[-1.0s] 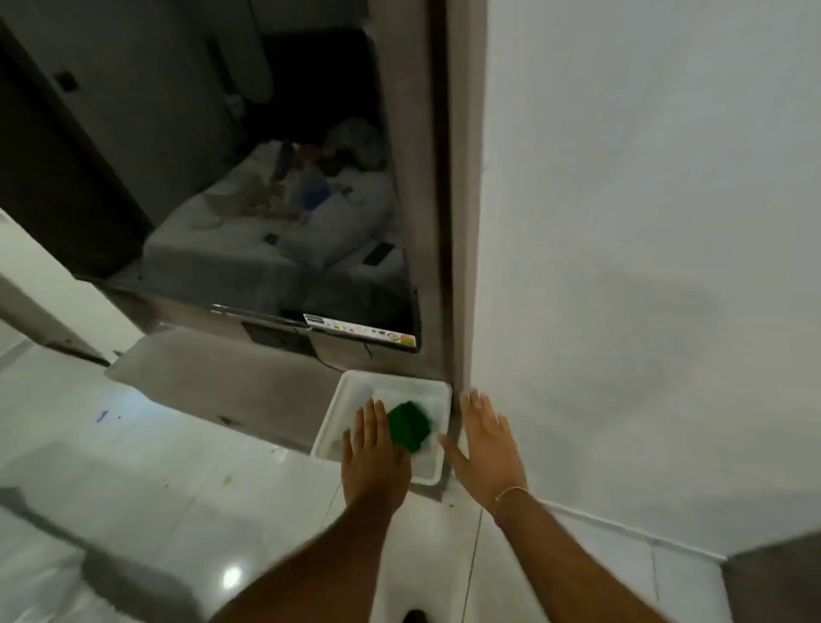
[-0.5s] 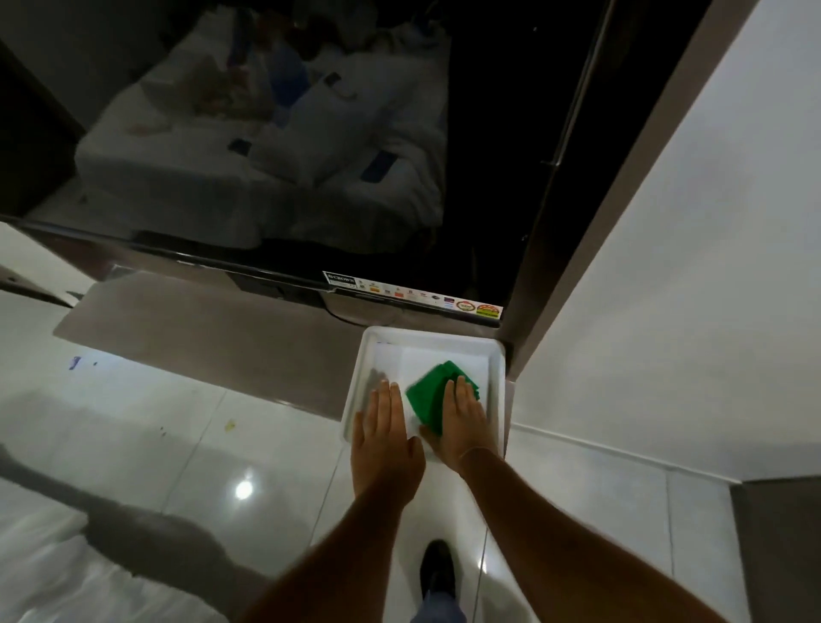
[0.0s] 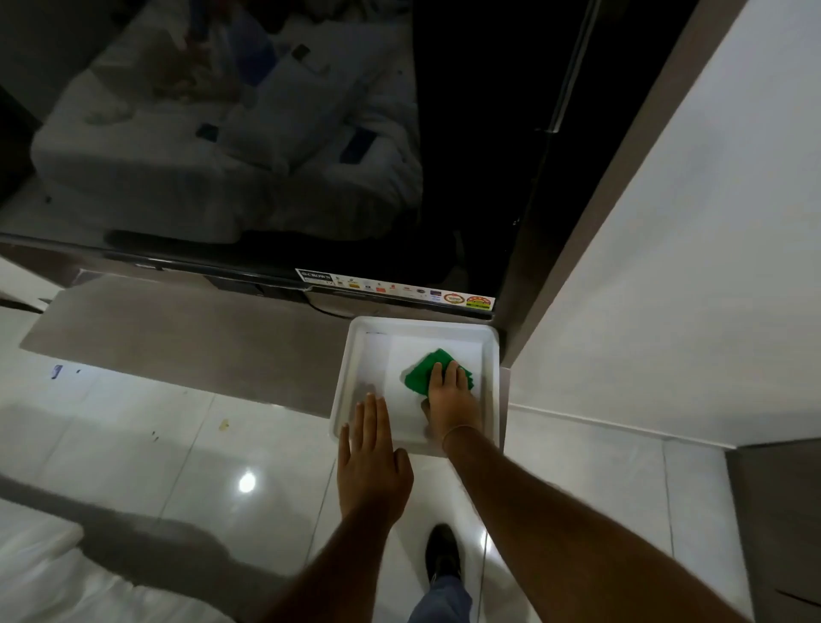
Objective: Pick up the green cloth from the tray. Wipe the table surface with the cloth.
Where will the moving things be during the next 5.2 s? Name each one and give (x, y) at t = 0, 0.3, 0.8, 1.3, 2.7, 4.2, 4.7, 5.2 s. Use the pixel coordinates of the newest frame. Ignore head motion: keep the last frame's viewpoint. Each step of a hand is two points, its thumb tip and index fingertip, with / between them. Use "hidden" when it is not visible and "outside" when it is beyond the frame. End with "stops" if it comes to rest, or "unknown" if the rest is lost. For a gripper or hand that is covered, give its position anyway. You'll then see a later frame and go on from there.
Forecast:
green cloth: (437, 374) (456, 371) outside outside outside outside outside outside
left hand: (397, 445)/(374, 398) (444, 429)/(417, 378) (798, 522)/(804, 453) outside outside outside outside outside
right hand: (426, 400)/(442, 363) (465, 382)/(470, 359) outside outside outside outside outside outside

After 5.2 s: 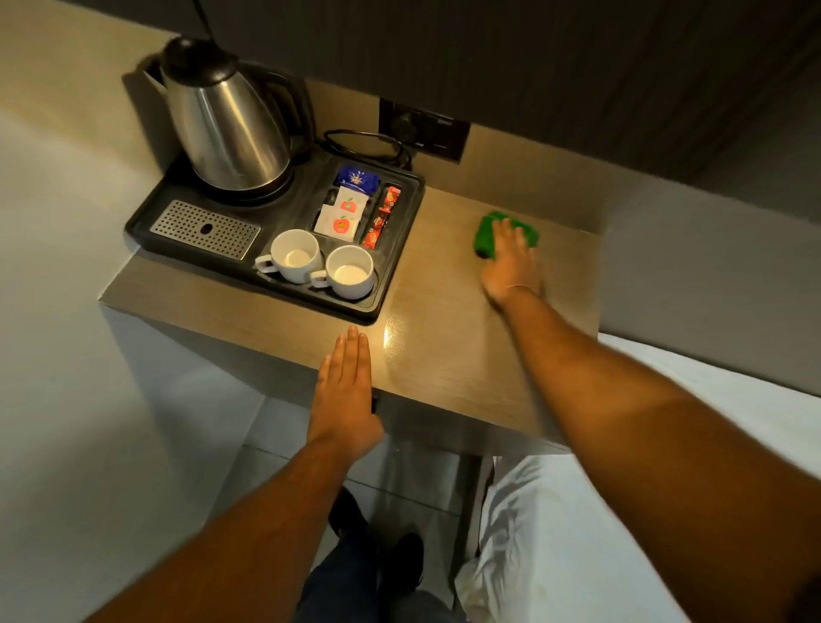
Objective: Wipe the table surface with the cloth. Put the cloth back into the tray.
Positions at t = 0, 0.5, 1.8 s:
green cloth: (504, 236) (511, 325) outside
left hand: (373, 411)/(355, 333) (371, 395)/(351, 330) outside
right hand: (499, 262)/(507, 222) (503, 361)/(509, 316) outside

